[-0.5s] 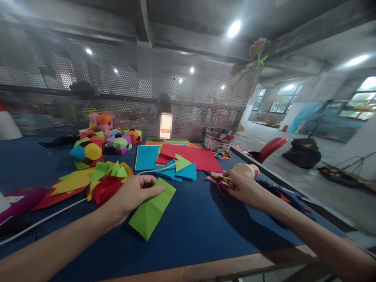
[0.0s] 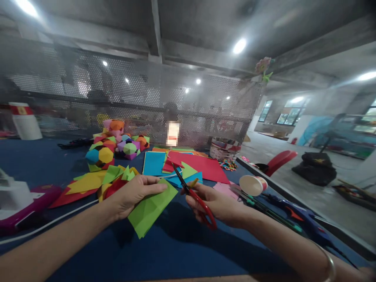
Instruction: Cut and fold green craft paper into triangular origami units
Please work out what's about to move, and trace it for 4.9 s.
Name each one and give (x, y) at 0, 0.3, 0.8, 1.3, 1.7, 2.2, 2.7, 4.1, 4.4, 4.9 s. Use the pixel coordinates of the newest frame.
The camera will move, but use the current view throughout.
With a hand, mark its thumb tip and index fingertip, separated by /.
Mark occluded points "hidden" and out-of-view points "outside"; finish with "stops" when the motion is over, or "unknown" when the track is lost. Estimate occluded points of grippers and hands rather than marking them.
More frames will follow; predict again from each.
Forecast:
green craft paper sheet: (152, 208) (146, 202) (146, 203) (147, 206) (147, 206) (148, 207) (147, 208) (150, 216) (150, 216) (150, 220)
scissors with red and yellow handles: (195, 197) (197, 198) (196, 204) (194, 204) (193, 205) (193, 207) (193, 209) (193, 215) stops
left hand: (176, 188)/(169, 190) (168, 182)/(163, 185) (168, 182)/(164, 185) (170, 185)/(166, 188) (171, 184)/(166, 188) (171, 185)/(165, 189) (172, 187)/(166, 190) (175, 195)/(171, 198) (176, 196)/(169, 201) (177, 198)/(172, 201)
right hand: (179, 205)/(181, 195) (185, 195)/(184, 202) (185, 211)/(187, 211) (180, 216)/(186, 212) (180, 216)/(188, 213) (175, 221)/(187, 212) (172, 221)/(188, 213) (169, 228)/(189, 217) (170, 224)/(190, 219) (173, 232)/(190, 219)

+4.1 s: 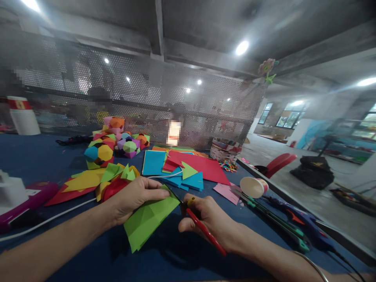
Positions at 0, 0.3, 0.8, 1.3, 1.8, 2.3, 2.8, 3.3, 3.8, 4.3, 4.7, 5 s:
green craft paper sheet: (150, 217) (150, 217) (150, 221) (150, 223) (150, 226) (151, 226) (149, 218) (158, 202) (172, 191) (176, 190) (178, 187) (180, 193)
scissors with red and yellow handles: (196, 217) (196, 217) (196, 219) (196, 220) (196, 220) (196, 220) (200, 205) (223, 200) stops
left hand: (177, 196)/(172, 199) (178, 196)/(170, 201) (179, 199)/(172, 202) (181, 201)/(174, 204) (181, 203)/(174, 207) (180, 203)/(172, 209) (178, 195)/(169, 201) (169, 180)/(158, 182) (169, 179)/(159, 182) (168, 181)/(166, 181) (176, 191)/(173, 174) (180, 192)/(176, 189)

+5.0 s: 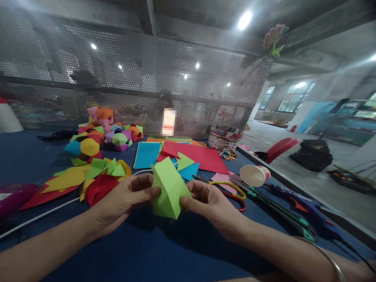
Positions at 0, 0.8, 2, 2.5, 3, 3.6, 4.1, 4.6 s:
green craft paper sheet: (169, 189) (175, 217) (179, 223) (178, 221) (176, 225) (178, 220) stops
left hand: (167, 189)/(165, 184) (171, 208)/(156, 210) (161, 216)/(157, 227) (159, 213)/(155, 227) unknown
right hand: (178, 204)/(183, 196) (190, 220)/(173, 213) (185, 220)/(200, 226) (189, 215)/(200, 221) (190, 217)/(199, 220) (194, 215)/(186, 223) (192, 240)/(180, 246) (196, 238)/(195, 253)

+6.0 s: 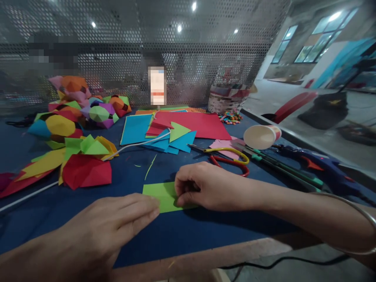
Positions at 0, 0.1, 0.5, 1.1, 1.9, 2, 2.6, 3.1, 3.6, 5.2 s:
green craft paper sheet: (168, 197) (168, 197) (170, 197) (169, 196) (173, 195) (176, 203) (171, 201) stops
left hand: (124, 227)/(160, 215) (117, 229)/(154, 217) (107, 230)/(145, 223) (161, 178)/(166, 182) (141, 190)/(154, 199) (145, 200)/(161, 202) (143, 212)/(152, 206) (146, 193)/(141, 211) (149, 199)/(175, 199) unknown
right hand: (178, 206)/(182, 200) (178, 206)/(182, 201) (181, 207)/(180, 182) (176, 189)/(183, 192) (186, 189)/(187, 199) (187, 194)/(192, 204) (178, 205)/(193, 210) (181, 189)/(192, 193) (184, 193)/(193, 193) (199, 207)/(187, 182)

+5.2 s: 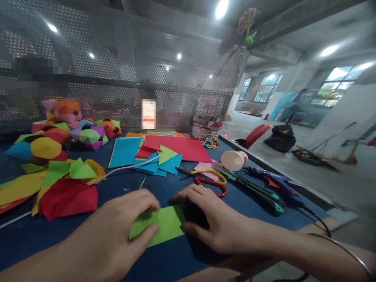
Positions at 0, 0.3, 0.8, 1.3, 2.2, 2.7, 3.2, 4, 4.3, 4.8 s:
green craft paper sheet: (161, 226) (161, 229) (163, 224) (162, 222) (144, 222) (136, 195) (134, 203) (132, 209) stops
scissors with red and yellow handles: (206, 179) (206, 179) (206, 179) (204, 179) (171, 181) (190, 184) (187, 194) (185, 196) (187, 196) (206, 175)
right hand: (187, 229)/(175, 204) (182, 231)/(177, 207) (190, 211)/(183, 204) (208, 186)/(199, 172) (166, 190)/(160, 175) (170, 190)/(171, 188) (161, 210)/(170, 195) (156, 214)/(181, 198) (159, 209)/(184, 198) (192, 172)/(201, 176)

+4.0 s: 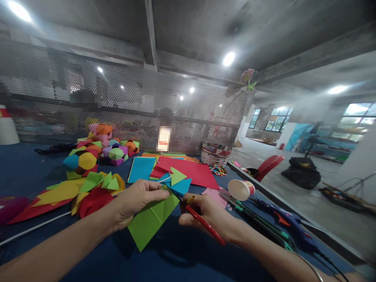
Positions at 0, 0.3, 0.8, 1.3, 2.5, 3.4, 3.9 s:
green craft paper sheet: (152, 219) (153, 219) (153, 219) (156, 228) (169, 211) (162, 213) (163, 222)
scissors with red and yellow handles: (195, 213) (196, 214) (213, 200) (221, 205) stops
left hand: (177, 194)/(172, 199) (178, 195)/(172, 202) (178, 196)/(171, 204) (185, 209)/(172, 218) (159, 227)/(160, 217) (169, 194)/(165, 205) (171, 204)/(167, 207)
right hand: (172, 225)/(191, 217) (172, 223)/(193, 218) (200, 196)/(208, 201) (167, 213)/(187, 222) (175, 219)/(186, 229) (181, 209)/(182, 221) (183, 207)/(180, 216)

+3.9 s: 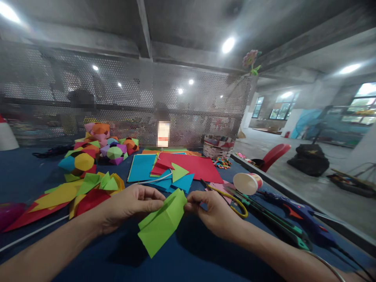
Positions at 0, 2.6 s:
right hand: (185, 205)/(181, 215) (174, 232)/(185, 234)

